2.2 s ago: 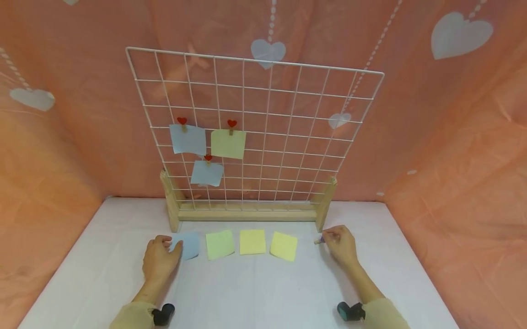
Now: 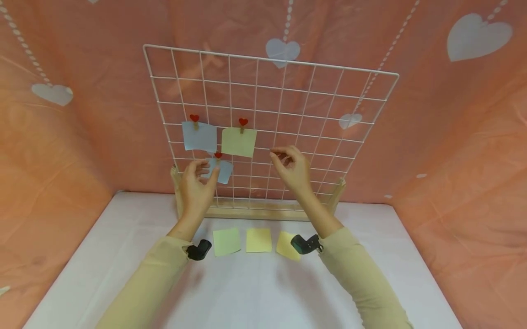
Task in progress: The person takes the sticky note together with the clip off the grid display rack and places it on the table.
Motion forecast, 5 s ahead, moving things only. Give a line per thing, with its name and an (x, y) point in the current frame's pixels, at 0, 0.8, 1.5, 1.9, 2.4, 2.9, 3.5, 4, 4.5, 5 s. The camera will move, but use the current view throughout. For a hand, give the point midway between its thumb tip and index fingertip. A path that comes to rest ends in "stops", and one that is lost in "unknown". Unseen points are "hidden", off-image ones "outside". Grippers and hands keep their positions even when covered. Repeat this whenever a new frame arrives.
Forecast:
green sticky note: (239, 143) (239, 143) (238, 144) (238, 146) (234, 161) (225, 186) (217, 212) (209, 228) (206, 237) (205, 250)
red heart clip: (243, 123) (243, 123) (242, 125) (245, 126) (263, 137) (288, 163) (308, 188) (320, 204) (326, 219) (330, 237)
left hand: (210, 164) (221, 148) (223, 147) (221, 149) (216, 165) (208, 189) (200, 214) (193, 231) (190, 239) (189, 250)
right hand: (268, 153) (246, 126) (238, 122) (242, 123) (262, 136) (286, 162) (305, 186) (318, 203) (323, 219) (328, 235)

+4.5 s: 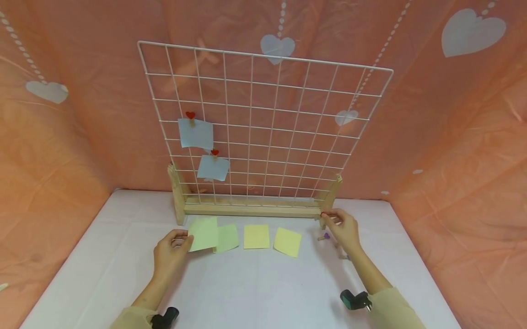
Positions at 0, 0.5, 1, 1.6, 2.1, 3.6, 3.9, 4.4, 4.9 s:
green sticky note: (203, 234) (203, 247) (202, 261) (201, 273) stops
red heart clip: (322, 215) (326, 233) (329, 245) (329, 250) stops
left hand: (187, 236) (187, 247) (187, 259) (188, 269) (187, 265) (184, 199) (187, 191) (193, 181) (196, 176)
right hand: (320, 215) (324, 232) (328, 242) (328, 247) (324, 241) (261, 187) (248, 178) (228, 167) (216, 156)

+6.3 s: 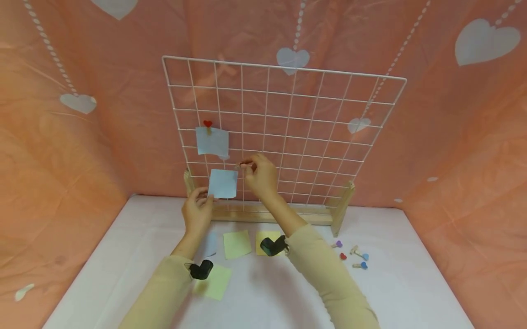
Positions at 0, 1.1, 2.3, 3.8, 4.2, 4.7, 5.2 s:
blue sticky note: (222, 184) (229, 217) (241, 250) (251, 278) stops
red heart clip: (240, 165) (286, 201) (319, 225) (326, 241) stops
left hand: (207, 192) (213, 222) (225, 245) (231, 251) (227, 234) (216, 208) (208, 195)
right hand: (239, 165) (285, 199) (316, 223) (321, 231) (306, 223) (281, 204) (260, 185)

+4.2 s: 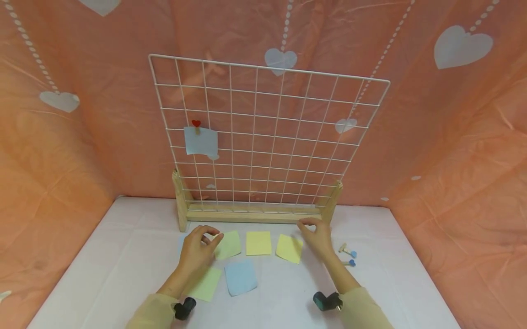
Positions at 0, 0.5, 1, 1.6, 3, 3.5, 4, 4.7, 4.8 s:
blue sticky note: (201, 142) (201, 142) (201, 142) (201, 142) (201, 142) (196, 145) (200, 150) (209, 169) (211, 174)
red heart clip: (197, 125) (197, 125) (197, 125) (197, 125) (197, 125) (197, 126) (205, 131) (224, 145) (230, 149)
left hand: (217, 235) (205, 208) (197, 196) (189, 179) (188, 151) (186, 154) (185, 160) (190, 176) (192, 179)
right hand: (295, 223) (270, 204) (249, 185) (226, 162) (191, 121) (192, 124) (197, 128) (221, 144) (226, 148)

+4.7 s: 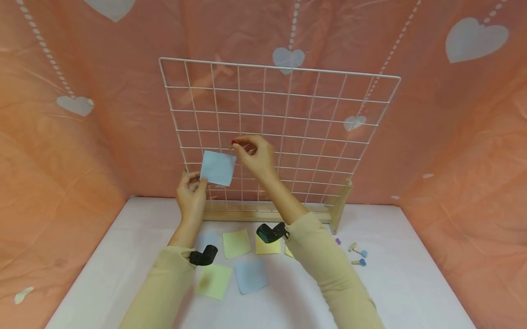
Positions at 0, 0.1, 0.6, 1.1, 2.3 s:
blue sticky note: (218, 168) (220, 173) (237, 193) (253, 218) (288, 269)
red heart clip: (233, 144) (238, 148) (260, 166) (288, 189) (325, 239)
left hand: (200, 175) (202, 178) (218, 194) (235, 215) (274, 258)
right hand: (230, 143) (235, 147) (256, 166) (284, 191) (322, 238)

